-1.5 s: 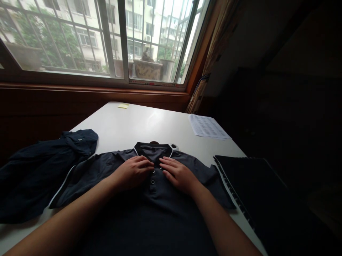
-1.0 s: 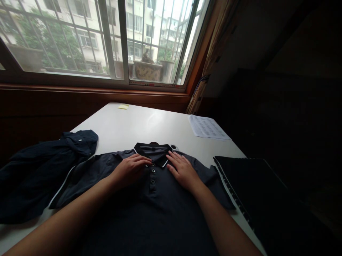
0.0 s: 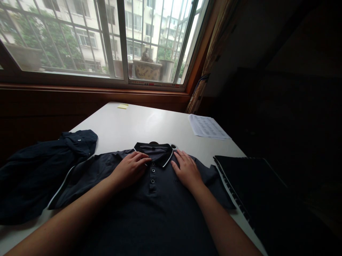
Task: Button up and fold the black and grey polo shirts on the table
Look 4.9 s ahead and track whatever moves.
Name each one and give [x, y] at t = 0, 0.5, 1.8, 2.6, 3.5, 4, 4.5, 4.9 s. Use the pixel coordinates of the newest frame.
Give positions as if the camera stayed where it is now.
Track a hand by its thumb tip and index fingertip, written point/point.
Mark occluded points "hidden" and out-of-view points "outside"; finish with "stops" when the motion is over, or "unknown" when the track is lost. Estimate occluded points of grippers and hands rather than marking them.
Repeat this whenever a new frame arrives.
grey polo shirt with black white-trimmed collar: [151, 203] [151, 203] [150, 203] [149, 206] [148, 211] [141, 217] [140, 218] [139, 211]
left hand: [145, 167]/[153, 161] [135, 154]/[136, 140] [136, 157]/[136, 146] [139, 161]/[142, 157] [140, 163]/[141, 151] [121, 166]/[127, 155] [164, 167]/[167, 167] [199, 175]/[201, 170]
right hand: [173, 162]/[174, 153] [177, 160]/[180, 152] [178, 160]/[179, 152] [171, 165]/[169, 157] [211, 195]/[205, 184] outside/[194, 239] [220, 189]/[216, 176] [223, 193]/[219, 176]

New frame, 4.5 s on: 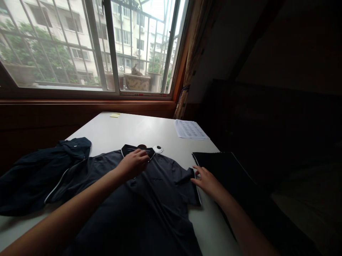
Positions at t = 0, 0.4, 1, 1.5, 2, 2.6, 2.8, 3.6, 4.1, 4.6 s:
grey polo shirt with black white-trimmed collar: [128, 205] [128, 202] [130, 199] [131, 198] [130, 199] [131, 200] [131, 200] [130, 201] [132, 203] [133, 204]
left hand: [148, 162]/[150, 163] [178, 169]/[180, 165] [177, 159]/[178, 153] [173, 168]/[175, 159] [169, 163]/[171, 154] [170, 168]/[172, 162] [172, 167]/[172, 157] [169, 165]/[170, 156] [144, 188]/[150, 177] [80, 168]/[81, 165]
right hand: [194, 178]/[191, 168] [196, 181]/[194, 168] [199, 173]/[201, 162] [204, 171]/[201, 161] [181, 183]/[182, 172] [179, 188]/[184, 173] [179, 188]/[185, 174] [169, 169]/[172, 158] [174, 170]/[177, 160] [158, 168]/[158, 155]

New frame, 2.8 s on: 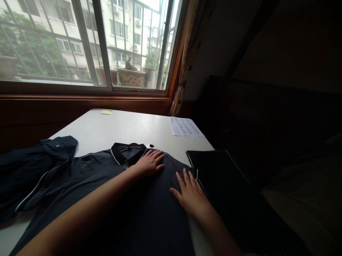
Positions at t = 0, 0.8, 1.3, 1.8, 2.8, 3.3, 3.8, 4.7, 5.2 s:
left hand: [164, 167]/[165, 156] [161, 164]/[162, 155] [132, 190]/[140, 177] [61, 169]/[63, 166] unknown
right hand: [171, 188]/[178, 173] [161, 168]/[164, 157] [166, 170]/[169, 158] [148, 167]/[149, 154] [78, 172]/[89, 158] [86, 170]/[91, 167] [87, 170]/[92, 161] [82, 171]/[93, 157] [83, 166]/[93, 153]

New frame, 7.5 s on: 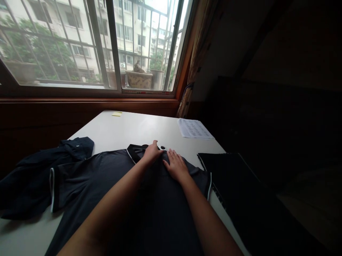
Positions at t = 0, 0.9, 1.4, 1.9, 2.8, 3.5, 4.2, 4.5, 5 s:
left hand: [162, 151]/[157, 142] [157, 149]/[159, 141] [158, 149]/[159, 144] [173, 162]/[173, 162] [182, 175]/[182, 164] [186, 193]/[191, 193] [176, 161]/[178, 164] [173, 171]/[174, 157] [170, 174]/[171, 159]
right hand: [163, 161]/[168, 151] [174, 160]/[172, 150] [169, 165]/[169, 155] [193, 169]/[191, 159] [205, 168]/[206, 170] [205, 162]/[206, 160] [181, 172]/[179, 158] [196, 201]/[189, 183] [200, 197]/[189, 187]

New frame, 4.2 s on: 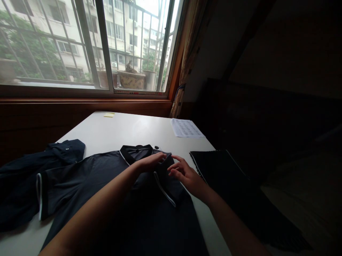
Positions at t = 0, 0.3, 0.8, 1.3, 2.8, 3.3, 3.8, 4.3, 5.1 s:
left hand: [170, 160]/[171, 163] [167, 169]/[167, 156] [164, 172]/[165, 158] [158, 170]/[166, 160] [170, 166]/[171, 156] [170, 166]/[171, 156] [169, 165]/[169, 154] [147, 197]/[157, 184] [122, 166]/[124, 164]
right hand: [174, 170]/[172, 157] [189, 196]/[182, 180] [192, 193]/[182, 183] [186, 199]/[178, 197] [180, 216]/[175, 191] [170, 190]/[169, 175] [172, 198]/[172, 180] [161, 181]/[161, 168] [154, 163]/[160, 154]

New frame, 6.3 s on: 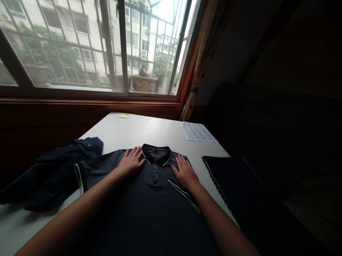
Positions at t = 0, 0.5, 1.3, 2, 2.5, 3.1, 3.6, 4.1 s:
left hand: [145, 160]/[144, 151] [145, 160]/[144, 151] [103, 162]/[106, 151] [99, 155]/[98, 154] [123, 155]/[127, 151] [97, 194]/[106, 177] [102, 192]/[108, 179] [100, 190]/[108, 186]
right hand: [173, 167]/[177, 158] [155, 181]/[160, 166] unknown

